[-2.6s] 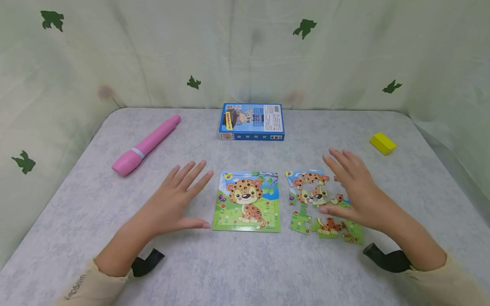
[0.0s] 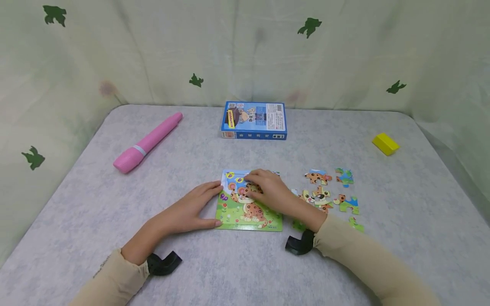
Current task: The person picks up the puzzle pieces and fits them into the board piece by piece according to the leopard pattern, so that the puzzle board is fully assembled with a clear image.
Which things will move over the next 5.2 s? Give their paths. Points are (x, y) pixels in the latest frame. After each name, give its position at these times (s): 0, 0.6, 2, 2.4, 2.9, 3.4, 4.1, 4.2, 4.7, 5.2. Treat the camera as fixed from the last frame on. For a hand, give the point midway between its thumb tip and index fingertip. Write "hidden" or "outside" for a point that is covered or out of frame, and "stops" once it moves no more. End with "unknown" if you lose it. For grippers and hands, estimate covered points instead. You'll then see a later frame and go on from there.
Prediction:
puzzle piece with spotted leopard forehead: (318, 177) (318, 177) (318, 177) (318, 177) (317, 176) (303, 169) (250, 181) stops
right hand: (237, 186) (230, 182) (313, 161) (316, 170) (315, 177) (300, 173) (248, 181) (247, 182) (245, 182) (253, 175)

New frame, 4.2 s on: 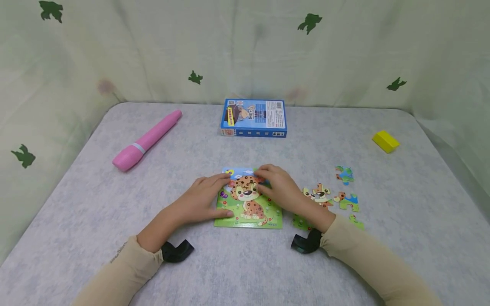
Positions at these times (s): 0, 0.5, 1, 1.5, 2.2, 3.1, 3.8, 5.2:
blue puzzle piece with green leaves: (345, 174) (345, 174) (345, 174) (345, 174) (345, 174) (338, 164) (270, 183) (269, 180)
left hand: (226, 194) (232, 194) (232, 194) (231, 194) (231, 194) (231, 193) (242, 192) (225, 186)
right hand: (247, 180) (245, 180) (253, 173) (322, 156) (337, 169) (328, 167) (262, 185) (292, 179)

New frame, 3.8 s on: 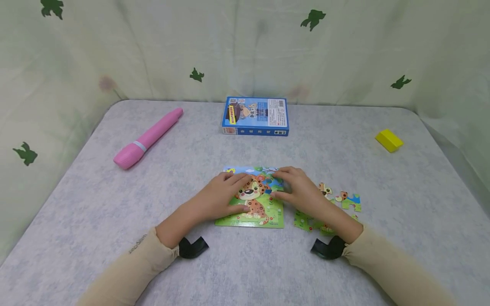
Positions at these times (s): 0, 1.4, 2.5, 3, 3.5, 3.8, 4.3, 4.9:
puzzle piece with leopard cheek and flowers: (305, 192) (305, 192) (297, 189) (244, 187) (236, 193) stops
left hand: (243, 192) (226, 185) unknown
right hand: (264, 184) (294, 179) (294, 193) (246, 191) (230, 192) (229, 192) (233, 192) (293, 181)

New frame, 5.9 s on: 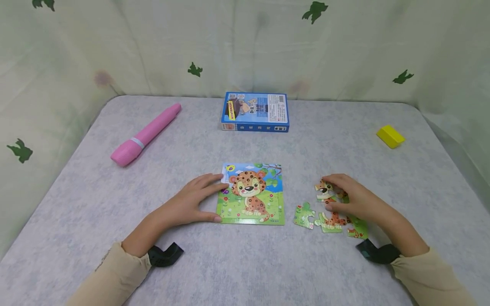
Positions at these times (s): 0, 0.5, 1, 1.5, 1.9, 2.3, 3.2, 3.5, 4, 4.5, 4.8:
puzzle piece with leopard nose: (325, 191) (320, 189) (281, 186) (251, 191) stops
right hand: (315, 192) (311, 188) (274, 186) (245, 191) (242, 192) (241, 192) (274, 181) (317, 179) (338, 189) (336, 199) (336, 198)

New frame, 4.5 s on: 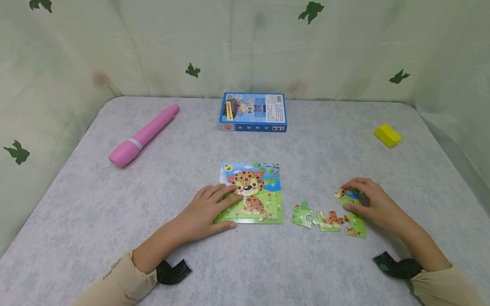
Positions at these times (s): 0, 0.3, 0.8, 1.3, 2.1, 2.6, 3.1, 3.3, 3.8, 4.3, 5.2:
puzzle piece with leopard spots, water and grass: (348, 196) (348, 196) (315, 189) (267, 191) stops
green grass corner puzzle piece: (302, 215) (302, 215) (302, 215) (302, 215) (302, 215) (302, 215) (302, 215) (302, 215) (302, 214) (296, 212) (233, 207)
right hand: (335, 198) (335, 197) (304, 191) (259, 193) (254, 192) (264, 191) (292, 205) (295, 209) (295, 214) (289, 211) (228, 205)

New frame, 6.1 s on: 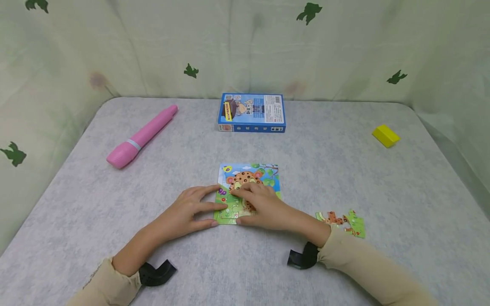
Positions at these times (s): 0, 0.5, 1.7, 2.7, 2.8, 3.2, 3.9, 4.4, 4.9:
puzzle piece with leopard body and paws: (331, 218) hidden (327, 220) (285, 207) (272, 206) (252, 209) (249, 210) stops
right hand: (226, 206) (279, 195) (316, 220) (269, 208) (257, 207) (238, 210) (239, 212) (287, 201) (339, 210)

